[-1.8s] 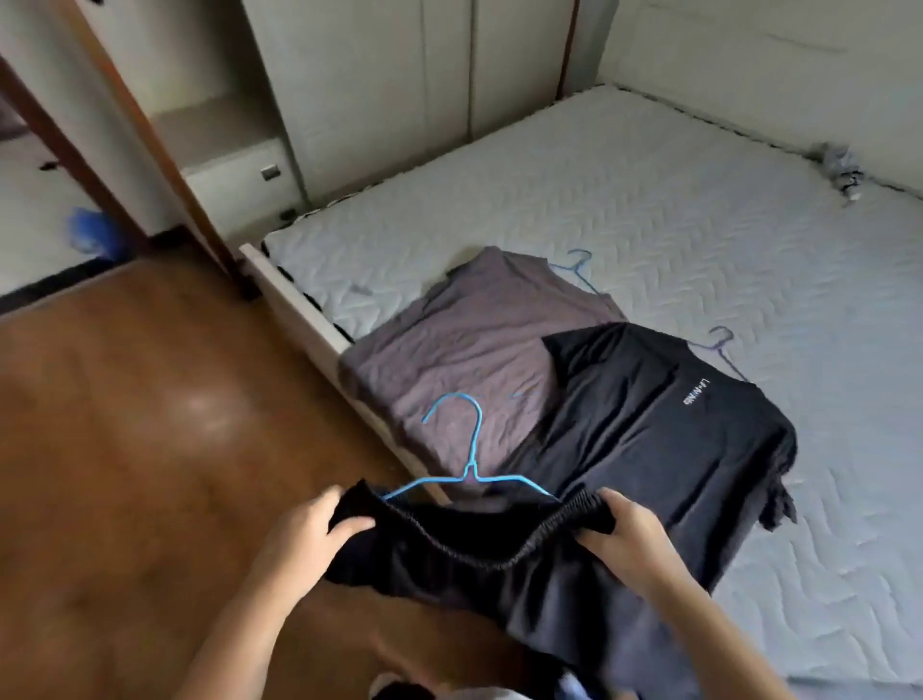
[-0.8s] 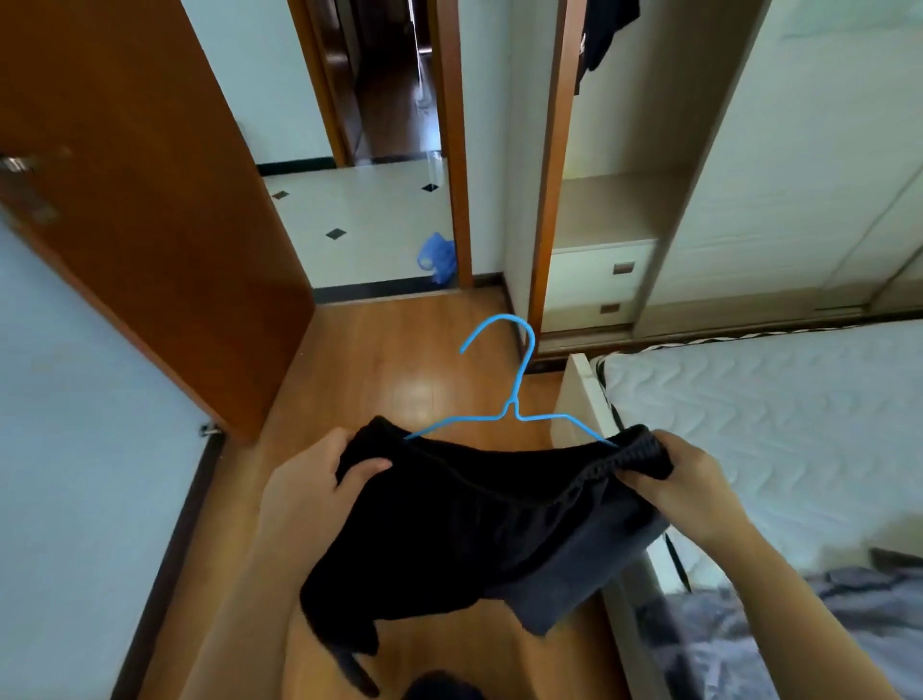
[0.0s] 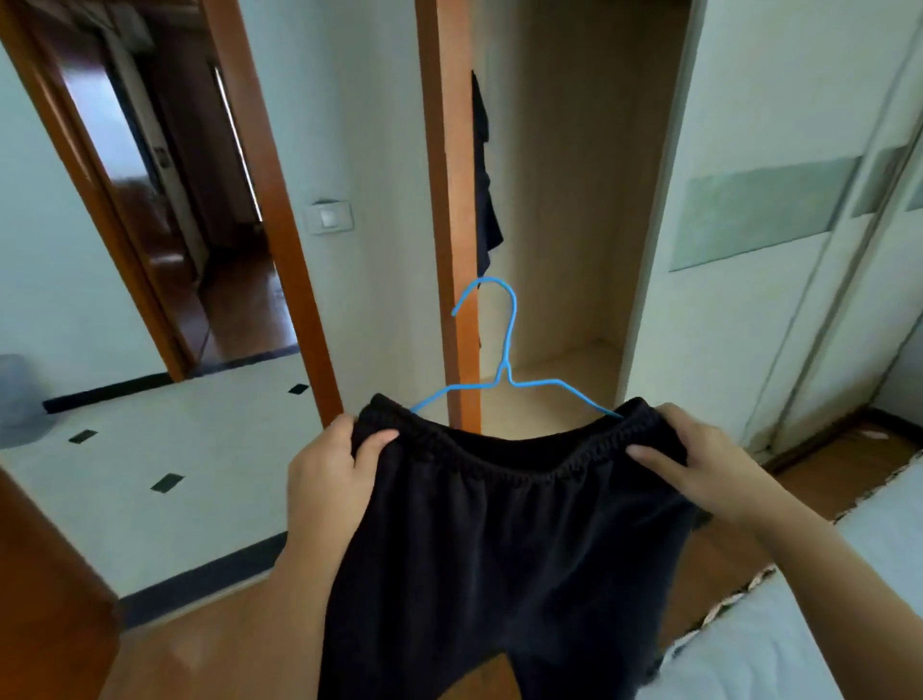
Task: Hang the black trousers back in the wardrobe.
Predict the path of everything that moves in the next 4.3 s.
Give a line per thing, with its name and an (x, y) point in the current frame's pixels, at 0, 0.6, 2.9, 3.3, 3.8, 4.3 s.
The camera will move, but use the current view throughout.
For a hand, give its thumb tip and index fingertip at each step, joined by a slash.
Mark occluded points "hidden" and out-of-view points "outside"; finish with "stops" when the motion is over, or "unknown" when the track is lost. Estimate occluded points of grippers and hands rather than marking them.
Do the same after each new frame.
black trousers on a blue hanger: (505, 570) (607, 336) (530, 142) (543, 389) stops
left hand: (387, 420)/(366, 437) (568, 204)/(543, 221) (477, 91)/(439, 10) (473, 105)/(463, 70) (509, 364)/(522, 364) (490, 659)/(500, 678)
right hand: (624, 448)/(635, 428) (746, 260)/(746, 265) (519, 83)/(527, 87) (566, 181)/(568, 173) (610, 468)/(605, 467) outside

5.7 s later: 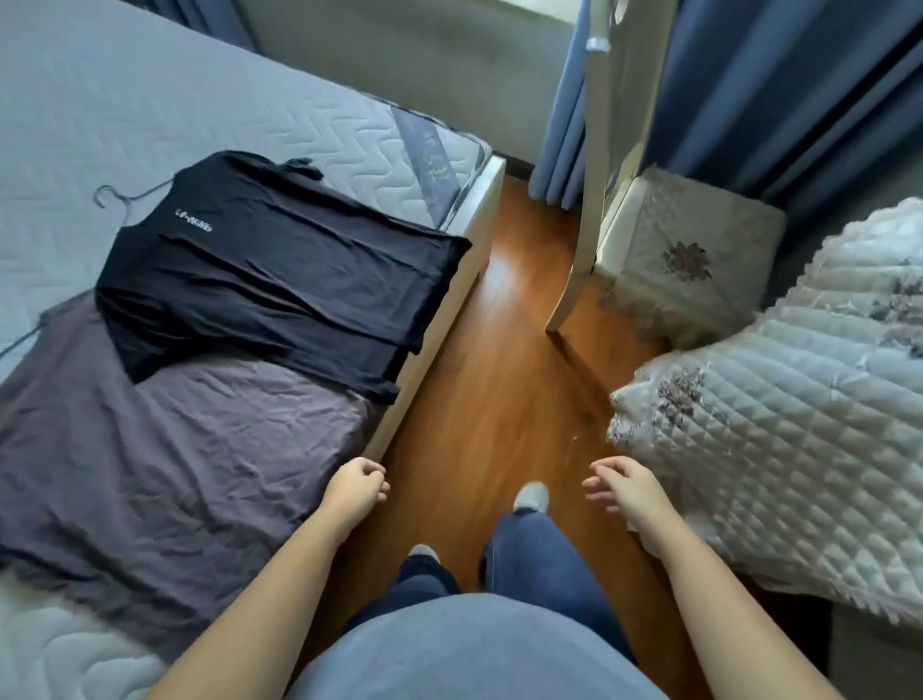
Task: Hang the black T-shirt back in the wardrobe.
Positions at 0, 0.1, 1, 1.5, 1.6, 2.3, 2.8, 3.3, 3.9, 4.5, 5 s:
black T-shirt on a purple hanger: (281, 274) (281, 274) (281, 274) (281, 274) (281, 274) (286, 275) (265, 230) (298, 195) (337, 315) (467, 659) outside
left hand: (372, 474)/(387, 476) (396, 427)/(411, 427) (283, 278)/(288, 273) (202, 245)/(182, 259) (210, 253)/(169, 270) (242, 260)/(171, 283) (162, 217)/(124, 230) (94, 99)/(107, 133) (210, 367)/(240, 397) outside unknown
right hand: (600, 467)/(590, 470) (606, 422)/(596, 425) (423, 172)/(423, 175) (284, 161)/(281, 166) (256, 162)/(254, 167) (212, 178)/(216, 175) (223, 107)/(228, 109) (239, 12)/(251, 14) (223, 164)/(235, 154) outside outside

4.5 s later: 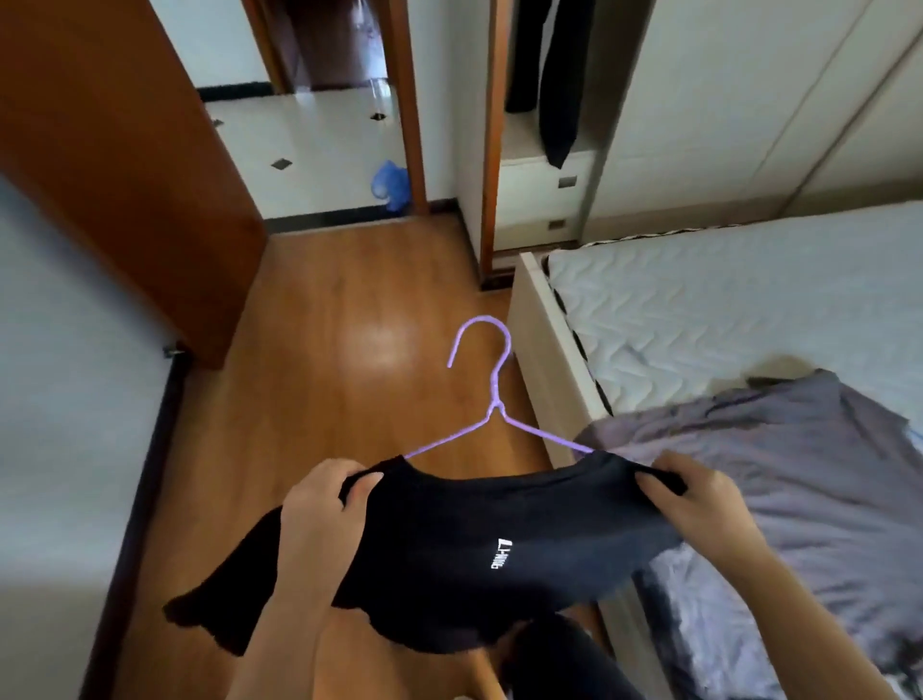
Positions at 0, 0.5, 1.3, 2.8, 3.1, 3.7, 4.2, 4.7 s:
black T-shirt on a purple hanger: (483, 570) (451, 354) (504, 139) outside outside outside outside outside
left hand: (372, 469)/(370, 470) (359, 196)/(359, 201) outside outside outside outside outside outside
right hand: (640, 477)/(652, 488) (550, 219)/(556, 218) (615, 57)/(613, 56) outside outside outside outside outside

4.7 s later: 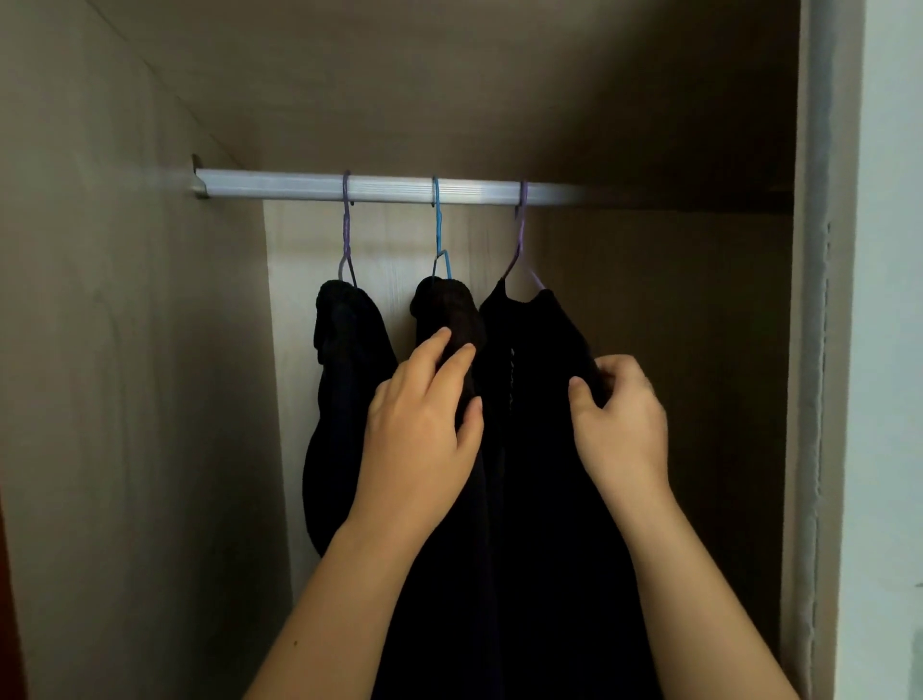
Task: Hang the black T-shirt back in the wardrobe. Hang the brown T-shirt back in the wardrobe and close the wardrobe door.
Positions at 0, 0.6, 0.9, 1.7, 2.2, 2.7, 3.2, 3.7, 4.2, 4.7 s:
black T-shirt on a purple hanger: (555, 520) (581, 546) stops
left hand: (474, 398)/(464, 347) outside unknown
right hand: (579, 369)/(588, 346) outside outside unknown

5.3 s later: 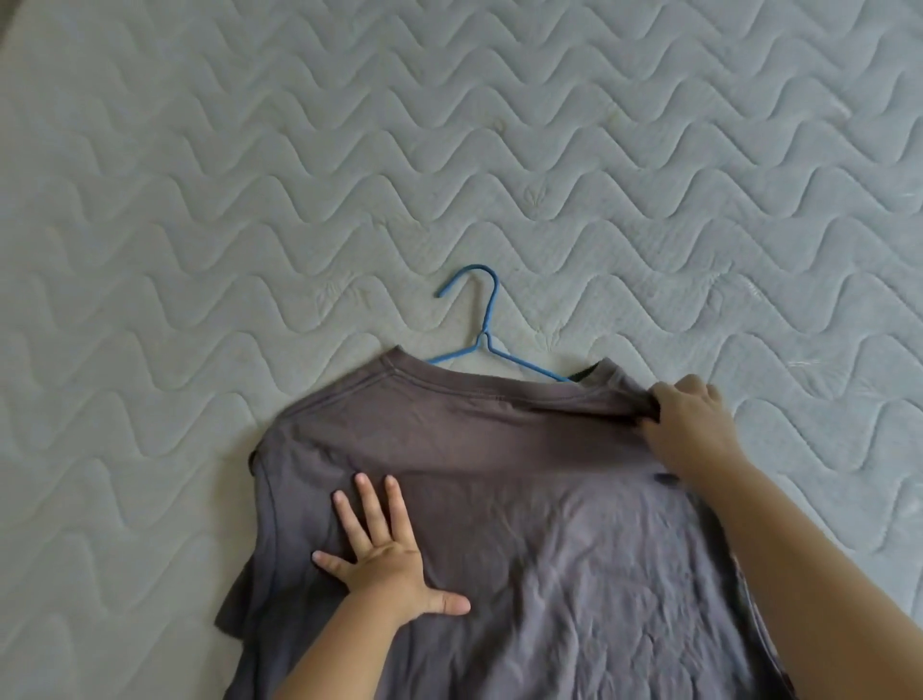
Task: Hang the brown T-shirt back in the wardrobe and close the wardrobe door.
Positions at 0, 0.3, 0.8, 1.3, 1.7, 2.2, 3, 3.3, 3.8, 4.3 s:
brown T-shirt on a blue hanger: (498, 577) (509, 643) outside hidden hidden hidden hidden hidden hidden hidden
left hand: (474, 602)/(377, 479) (454, 585)/(384, 492) unknown
right hand: (640, 418)/(655, 405) (692, 509)/(698, 502) unknown

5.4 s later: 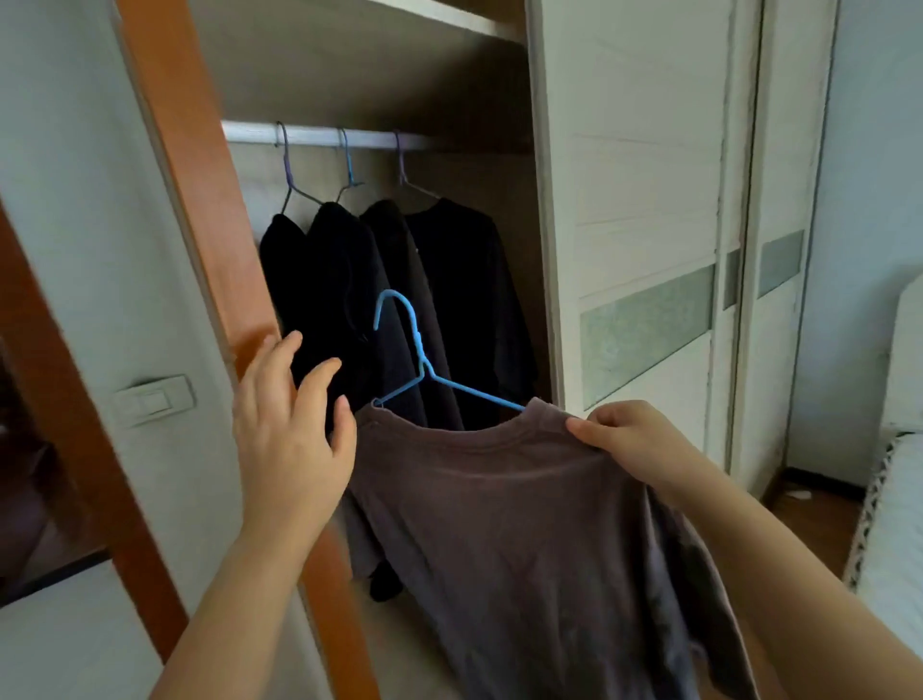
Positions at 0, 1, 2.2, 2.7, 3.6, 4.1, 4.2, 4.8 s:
brown T-shirt on a blue hanger: (541, 577) (364, 423) (729, 594) (536, 427) (472, 319) (462, 313) (453, 314) (432, 324)
left hand: (333, 394)/(326, 360) (276, 302)/(204, 217) (527, 387)/(515, 358) (424, 305)/(400, 280) (388, 241)/(375, 214) (346, 250)/(352, 224) (350, 249)/(357, 221) (374, 246)/(350, 224)
right hand: (563, 417)/(582, 453) (376, 267)/(360, 292) (877, 393)/(884, 430) (571, 296)/(565, 324) (488, 215)/(480, 233) (483, 191)/(479, 197) (471, 192)/(466, 202) (428, 218)/(429, 241)

